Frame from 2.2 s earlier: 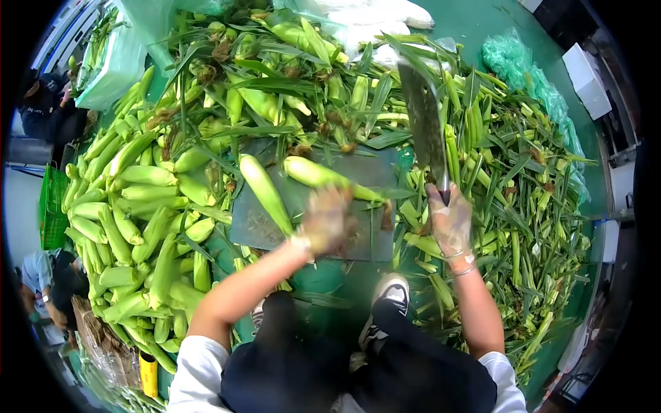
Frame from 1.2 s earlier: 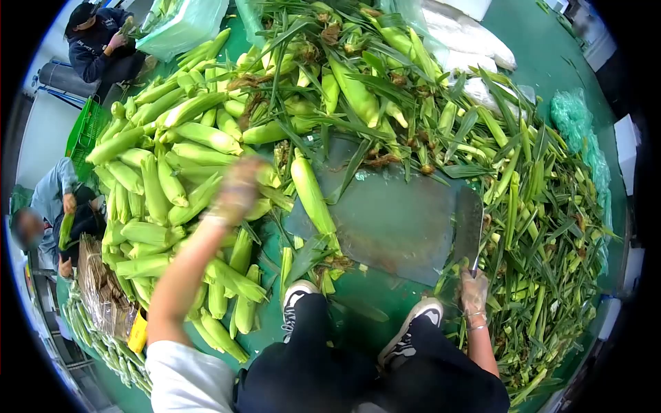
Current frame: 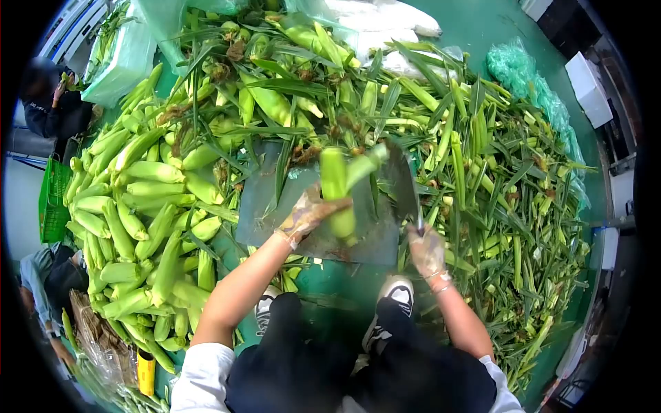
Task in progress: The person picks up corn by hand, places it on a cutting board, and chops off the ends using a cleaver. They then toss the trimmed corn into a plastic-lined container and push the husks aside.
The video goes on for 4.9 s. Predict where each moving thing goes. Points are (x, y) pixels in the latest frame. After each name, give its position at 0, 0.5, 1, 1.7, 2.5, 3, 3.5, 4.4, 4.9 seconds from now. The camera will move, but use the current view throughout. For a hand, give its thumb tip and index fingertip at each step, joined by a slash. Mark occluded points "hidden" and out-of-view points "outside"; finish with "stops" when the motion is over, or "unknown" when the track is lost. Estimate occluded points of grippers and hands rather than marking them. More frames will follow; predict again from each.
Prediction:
steel cleaver: (404, 186) (362, 206) (424, 171) (402, 207) (402, 205) (369, 192) (369, 192) (372, 194) (328, 223)
pale green ear of corn: (337, 193) (329, 240) (312, 210) (80, 292) hidden hidden hidden hidden hidden
long ear of corn in green husk: hidden hidden hidden hidden (259, 197) (308, 207) (311, 214) (284, 215) (96, 251)
left hand: (346, 208)/(337, 193) (337, 224)/(337, 228) (303, 213)/(306, 205) (90, 267)/(92, 257) (252, 232)/(236, 213) (284, 235)/(278, 239) (285, 247)/(285, 244) (273, 240)/(265, 214) (95, 260)/(86, 252)
right hand: (409, 224)/(415, 232) (383, 236)/(393, 238) (393, 236)/(401, 237) (415, 248)/(421, 248) (411, 248)/(416, 249) (377, 225)/(387, 232) (383, 226)/(391, 229) (384, 227)/(391, 232) (354, 258)/(362, 258)

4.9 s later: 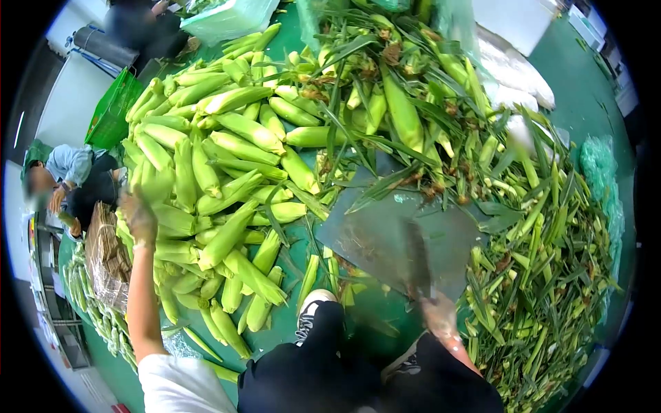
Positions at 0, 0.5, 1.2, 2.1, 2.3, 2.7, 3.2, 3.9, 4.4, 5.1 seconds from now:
steel cleaver: (416, 258) (479, 275) (564, 209) (423, 267) (505, 266) (521, 275) (503, 284) (464, 261) (569, 270) (417, 261)
ear of corn in green husk: (313, 136) (320, 142) (427, 238) (390, 252) (310, 243) (146, 189) hidden hidden hidden hidden
large ear of corn in green husk: (403, 112) (403, 112) (403, 112) (403, 112) (403, 112) (403, 112) (414, 176) (410, 248) (427, 239) (135, 169)
left hand: (149, 198)/(141, 185) (323, 155)/(318, 141) (403, 267)/(399, 237) (368, 276)/(360, 246) (307, 263)/(300, 227) (273, 142)/(264, 124) (420, 199)/(414, 175) (403, 265)/(410, 236) (419, 233)/(417, 229) (133, 188)/(126, 167)
right hand: (426, 299)/(431, 301) (474, 320)/(479, 318) (524, 270)/(521, 279) (424, 304)/(430, 310) (492, 300)/(494, 302) (508, 304)/(509, 309) (487, 324)/(488, 324) (458, 295)/(461, 302) (508, 298)/(503, 301) (429, 303)/(437, 305)

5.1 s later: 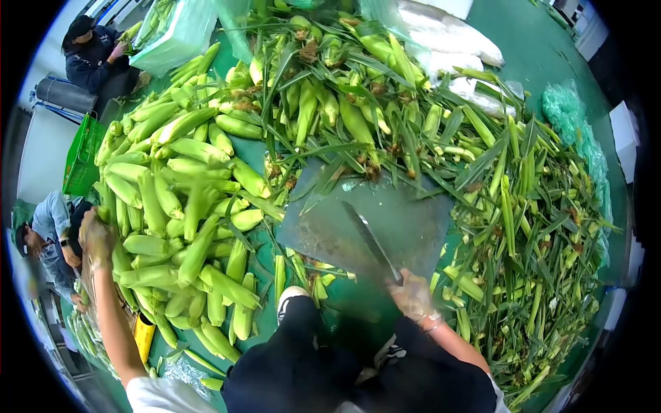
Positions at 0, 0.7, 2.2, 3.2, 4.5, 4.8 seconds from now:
steel cleaver: (372, 242) (444, 248) (453, 223) (537, 209) (441, 209) (422, 196)
ear of corn in green husk: (355, 122) (351, 164) (365, 206) hidden (292, 233) (292, 233)
thick ear of corn in green husk: hidden hidden hidden (348, 125) (368, 207) (378, 222)
bunch of loose corn husks: (477, 191) (477, 191) (477, 191) (545, 187) (557, 210) (557, 210)
left hand: (106, 224)/(97, 206) (349, 198)/(348, 198) (360, 209)/(359, 194) (363, 141)/(356, 129) (339, 240)/(336, 228) (339, 237)/(341, 228)
right hand: (392, 282)/(403, 282) (446, 289)/(451, 291) (453, 252)/(455, 256) (532, 235)/(534, 244) (444, 266)/(451, 268) (435, 246)/(443, 245)

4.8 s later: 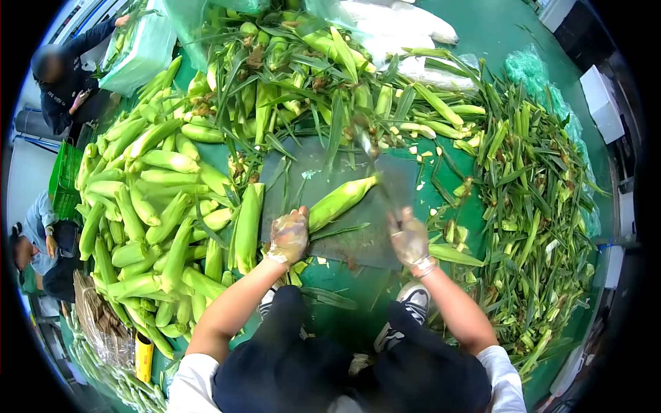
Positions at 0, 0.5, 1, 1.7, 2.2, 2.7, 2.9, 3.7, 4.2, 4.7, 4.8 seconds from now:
steel cleaver: (376, 170) (384, 155) (396, 197) (508, 158) (382, 176) (381, 184) (381, 184) (365, 190) (367, 197) (368, 201) (369, 203)
thick ear of corn in green husk: (338, 202) (336, 207) (367, 209) (349, 202) (356, 212) (338, 235) (345, 236) (328, 242) hidden hidden hidden
left hand: (301, 222)/(302, 213) (316, 244)/(307, 226) (357, 245)/(344, 234) (337, 244)/(335, 233) (328, 250)/(330, 242) (316, 231)/(324, 217) (320, 227)/(324, 215) (302, 245)/(306, 235) unknown
right hand: (394, 217)/(404, 216) (379, 214)/(394, 215) (365, 241)/(377, 228) (493, 201)/(500, 196) (394, 231)/(403, 221) (361, 246)/(358, 228) (365, 238)/(365, 229) (363, 240)/(358, 235) unknown

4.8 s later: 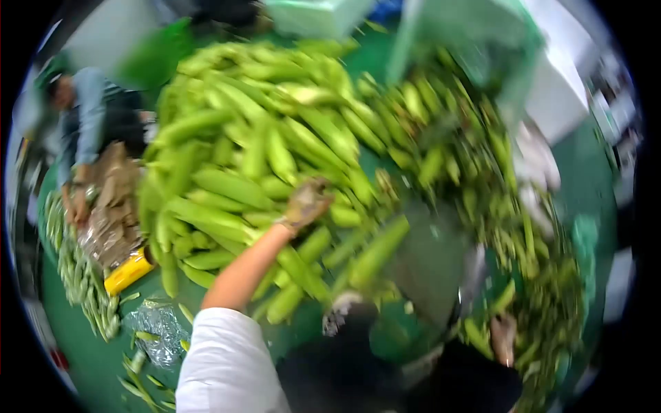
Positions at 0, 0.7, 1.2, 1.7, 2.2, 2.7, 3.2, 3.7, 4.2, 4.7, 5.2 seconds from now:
steel cleaver: (471, 279) (471, 274) (473, 276) (484, 276) (482, 281) (490, 305) (483, 301) (453, 291) (501, 236) (497, 262) (468, 275)
ear of corn in green husk: (378, 251) (205, 171) (204, 136) hidden hidden hidden hidden hidden hidden hidden hidden
slim ear of corn in green husk: hidden hidden hidden hidden hidden hidden hidden (434, 274) (430, 263) (438, 251) (425, 242)
left hand: (333, 199)/(326, 188) (224, 205)/(208, 189) (197, 155)/(186, 134) (176, 126)/(163, 122) (463, 204)/(464, 199) (473, 201)/(473, 198) (464, 191)/(463, 188) (425, 288)/(417, 275) (422, 272)/(425, 257) (442, 259)/(440, 248) (435, 251)/(431, 237)
right hand: (492, 319)/(492, 319) (452, 312)/(465, 304) (482, 290)/(487, 295) (480, 302)/(486, 305) (483, 313)/(489, 315) (482, 338)/(484, 343) (476, 335)/(477, 337) (457, 327)/(464, 327) (485, 291)/(488, 296) (487, 301)/(485, 309) (457, 305)/(455, 312)

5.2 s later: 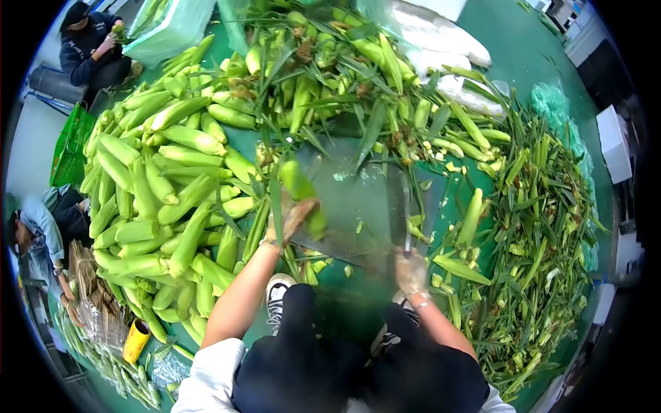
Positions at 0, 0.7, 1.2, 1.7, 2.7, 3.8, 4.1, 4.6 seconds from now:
steel cleaver: (399, 206) (446, 214) (434, 204) (444, 161) (391, 204) (405, 223) (395, 233) (444, 185)
slim ear of corn in green husk: (303, 198) (188, 219) hidden hidden hidden hidden hidden hidden
ear of corn in green husk: (301, 101) (301, 101) (300, 95) (355, 205) (354, 197) hidden hidden hidden
pointed ear of corn in green husk: hidden hidden hidden hidden hidden (234, 94) (249, 155) (366, 202)
left hand: (316, 204)/(311, 188) (187, 239)/(173, 229) (308, 102)/(305, 103) (328, 228)/(321, 216) (343, 212)/(334, 195) (244, 86)/(239, 85) (239, 194)/(240, 192) (337, 215)/(327, 215)
right hand: (397, 249)/(403, 256) (440, 259)/(440, 258) (437, 253)/(442, 260) (439, 232)/(448, 240) (401, 237)/(403, 238) (412, 268)/(417, 263) (406, 279)/(412, 276) (432, 234)/(436, 237)

